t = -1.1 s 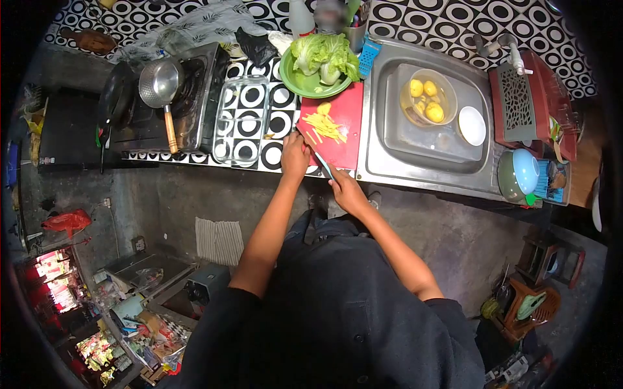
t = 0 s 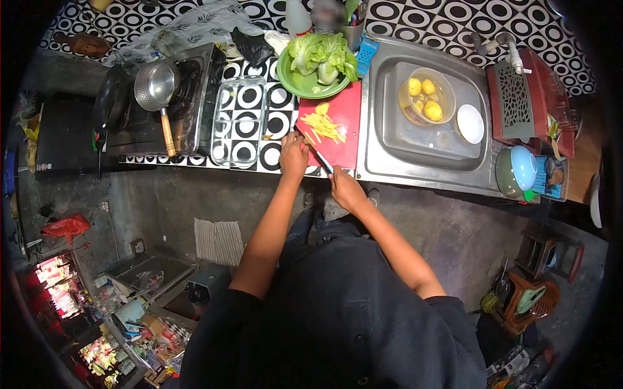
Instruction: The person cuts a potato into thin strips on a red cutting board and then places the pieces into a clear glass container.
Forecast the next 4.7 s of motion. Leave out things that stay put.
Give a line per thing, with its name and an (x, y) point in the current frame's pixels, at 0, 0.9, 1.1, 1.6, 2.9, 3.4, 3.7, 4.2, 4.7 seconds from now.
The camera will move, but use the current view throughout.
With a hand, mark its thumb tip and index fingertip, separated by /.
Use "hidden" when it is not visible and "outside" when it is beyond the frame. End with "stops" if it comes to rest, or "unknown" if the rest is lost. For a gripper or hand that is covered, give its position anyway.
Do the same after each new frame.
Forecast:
kitchen knife with light blue handle: (317, 154) (316, 151) (315, 151) (313, 149) (313, 147) (312, 144) (312, 144) (311, 142) (303, 133)
right hand: (330, 176)/(336, 176) (327, 172)/(334, 172) (327, 172)/(333, 172) (325, 170)/(332, 170) (322, 165)/(329, 165) (320, 163)/(327, 163) (320, 162)/(327, 162) (316, 158)/(323, 157) (308, 146)/(315, 147)

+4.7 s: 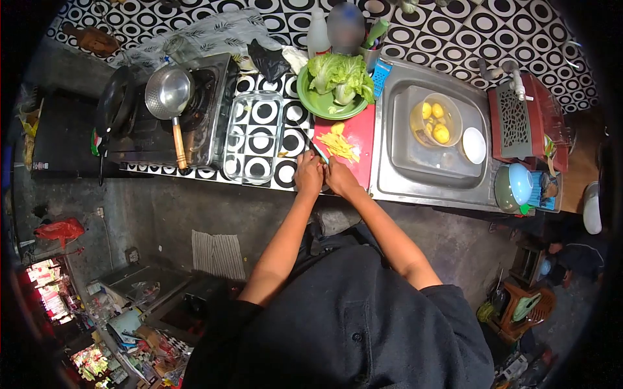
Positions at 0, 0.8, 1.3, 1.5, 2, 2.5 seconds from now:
kitchen knife with light blue handle: (319, 152) (312, 132) (341, 152) (345, 156) (354, 163) (355, 165)
right hand: (324, 165)/(330, 166) (322, 153)/(326, 152) (352, 174)/(356, 172) (357, 176)/(361, 176) (364, 180)/(367, 179) (366, 185)/(367, 182)

